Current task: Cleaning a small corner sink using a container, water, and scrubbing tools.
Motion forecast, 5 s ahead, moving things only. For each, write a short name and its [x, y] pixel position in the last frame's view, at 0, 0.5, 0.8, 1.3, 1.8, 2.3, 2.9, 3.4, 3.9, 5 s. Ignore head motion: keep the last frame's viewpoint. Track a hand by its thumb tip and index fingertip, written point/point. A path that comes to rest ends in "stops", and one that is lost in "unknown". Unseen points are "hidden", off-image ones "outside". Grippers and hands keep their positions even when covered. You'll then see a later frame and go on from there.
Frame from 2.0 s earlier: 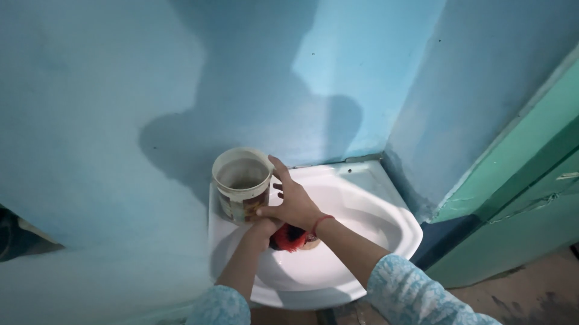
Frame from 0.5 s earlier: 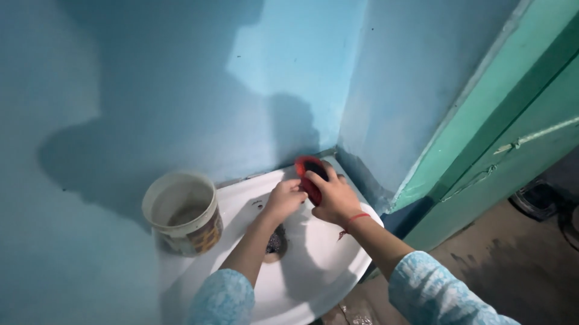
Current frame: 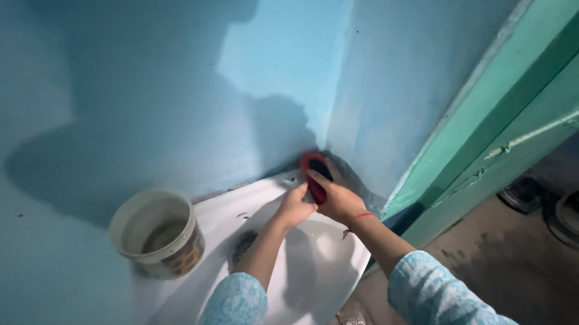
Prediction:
red and black oval scrub brush: [316, 176] [323, 172] [326, 183] [326, 183] [326, 183] [327, 183] [330, 176] [332, 180] [317, 182] [317, 175]
dark steel wool scrubber: [243, 248] [243, 248] [243, 248] [241, 269] [240, 272] [268, 252] [293, 237] [283, 245] [273, 249] [260, 242]
left hand: [315, 205]/[308, 181] [303, 209]/[299, 189] [274, 238]/[275, 230] [265, 267]/[252, 236] [263, 241]/[248, 222] [281, 234]/[261, 214] [292, 229]/[272, 208] [287, 231]/[266, 209] [286, 234]/[265, 212] [277, 232]/[254, 208]
right hand: [314, 206]/[308, 173] [320, 203]/[304, 182] [288, 235]/[279, 231] [270, 268]/[260, 243] [273, 244]/[270, 219] [318, 214]/[306, 199] [336, 208]/[320, 190] [337, 213]/[324, 184] [325, 212]/[319, 185] [325, 194]/[313, 172]

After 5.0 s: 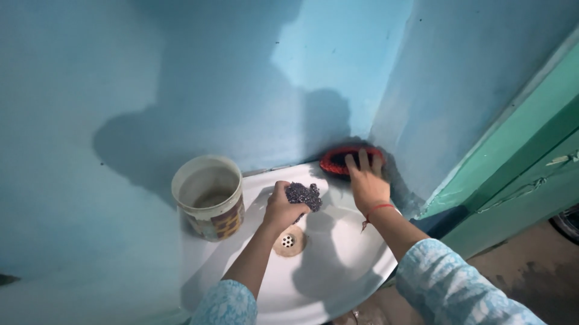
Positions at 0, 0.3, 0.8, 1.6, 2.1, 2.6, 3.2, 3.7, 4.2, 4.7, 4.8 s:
white plastic tub with printed label: [210, 198] [210, 198] [210, 198] [212, 199] [237, 193] [289, 201] [296, 189] [299, 181] [292, 178] [249, 175] [231, 177]
dark steel wool scrubber: [303, 196] [305, 194] [303, 196] [264, 245] [266, 258] [254, 244] [258, 229] [262, 220] [258, 216] [262, 233] [261, 236]
left hand: [307, 209]/[287, 184] [308, 208]/[289, 183] [312, 210]/[290, 185] [278, 221]/[267, 206] [279, 266]/[276, 231] [272, 240]/[266, 238] [266, 210]/[260, 202] [264, 200]/[260, 192] [254, 190]/[257, 192] [275, 221]/[266, 211] [273, 220]/[263, 212]
right hand: [358, 180]/[349, 157] [355, 188]/[344, 160] [330, 198]/[321, 183] [224, 232]/[224, 196] [232, 222]/[247, 195] [285, 228]/[293, 201] [284, 219]/[279, 200] [293, 212]/[288, 196] [291, 210]/[287, 191] [243, 204]/[251, 173] [224, 211]/[239, 184]

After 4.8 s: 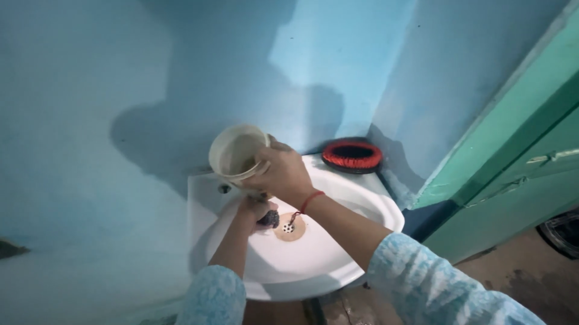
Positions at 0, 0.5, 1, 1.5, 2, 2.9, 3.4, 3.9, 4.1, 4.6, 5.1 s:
white plastic tub with printed label: [243, 161] [217, 170] [222, 180] [232, 182] [232, 182] [232, 182] [232, 182] [232, 182] [232, 182] [254, 189] [297, 206]
dark steel wool scrubber: [268, 218] [282, 226] [271, 222] [278, 223] [294, 205] [371, 134] [373, 136] [359, 146] stops
left hand: [278, 206]/[269, 199] [275, 207]/[282, 207] [281, 199]/[284, 198] [283, 203]/[280, 200] [291, 193]/[294, 190] [354, 151]/[359, 123] [345, 165]/[347, 137] [300, 195]/[300, 189] [283, 205]/[283, 196] [290, 227]/[285, 203] [275, 224]/[256, 200]
right hand: [241, 182]/[254, 160] [213, 183]/[227, 166] [225, 197]/[240, 179] [246, 204]/[256, 151] [298, 218]/[285, 185] [376, 148]/[375, 134] [359, 160]/[355, 150] [302, 194]/[299, 189] [264, 208]/[261, 175] [257, 206]/[266, 181] [296, 209]/[313, 198]

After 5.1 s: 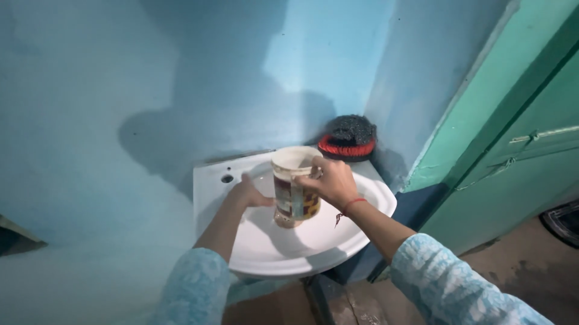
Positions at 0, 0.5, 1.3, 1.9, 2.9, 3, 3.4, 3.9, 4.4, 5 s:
white plastic tub with printed label: [297, 185] [277, 212] [280, 220] [284, 213] [301, 190] [299, 185] [280, 175] [288, 173] [294, 169] [294, 177]
left hand: [277, 203]/[258, 184] [289, 198]/[285, 188] [297, 189]/[285, 189] [301, 191]/[295, 187] [287, 174]/[283, 175] [273, 178]/[271, 171] [245, 195]/[244, 174] [249, 190]/[249, 168] [254, 186]/[257, 164] [263, 185]/[267, 163]
right hand: [296, 180]/[311, 172] [309, 166]/[307, 175] [297, 189]/[288, 192] [302, 188]/[295, 193] [289, 201]/[313, 147] [291, 207]/[305, 151] [278, 198]/[279, 142] [279, 197]/[295, 140] [284, 191]/[303, 135] [283, 198]/[302, 143]

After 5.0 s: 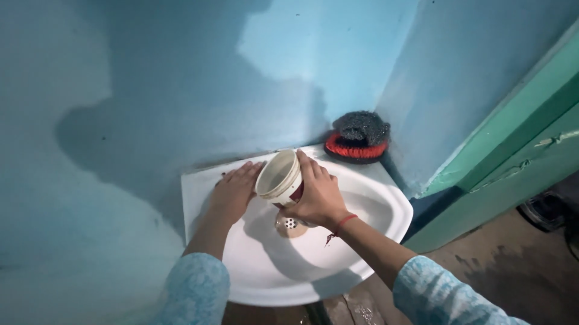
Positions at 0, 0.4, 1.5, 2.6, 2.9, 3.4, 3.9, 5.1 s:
white plastic tub with printed label: [289, 182] [275, 196] [296, 232] [312, 222] [320, 221] [326, 219] [319, 200] [284, 209]
left hand: [256, 192]/[259, 167] [235, 205]/[218, 181] [275, 264]/[270, 244] [323, 262]/[323, 256] [260, 260]/[249, 238] [306, 261]/[299, 247] [236, 231]/[249, 201] [292, 216]/[283, 179]
right hand: [280, 214]/[302, 149] [274, 231]/[286, 163] [303, 253]/[279, 208] [314, 255]/[310, 192] [322, 251]/[316, 195] [328, 240]/[314, 199] [320, 233]/[323, 173] [302, 192]/[306, 176]

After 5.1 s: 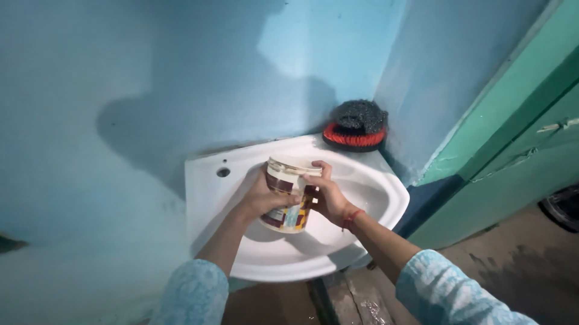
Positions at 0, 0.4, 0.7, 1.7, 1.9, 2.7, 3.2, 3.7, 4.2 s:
white plastic tub with printed label: [290, 193] [288, 196] [278, 192] [269, 173] [279, 186] [279, 171] [284, 181] [292, 171] [287, 176]
left hand: [298, 199]/[290, 165] [294, 229]/[295, 165] [296, 223]/[301, 165] [288, 199]/[255, 143] [299, 215]/[295, 161] [295, 197]/[270, 145] [298, 209]/[309, 165] [302, 199]/[293, 146] [297, 203]/[284, 151]
right hand: [307, 177]/[312, 164] [321, 185]/[313, 187] [311, 190]/[298, 190] [312, 176]/[306, 175] [315, 181]/[304, 181] [336, 182]/[330, 180] [313, 184]/[299, 181] [354, 171]/[350, 169] [284, 243]/[272, 235]

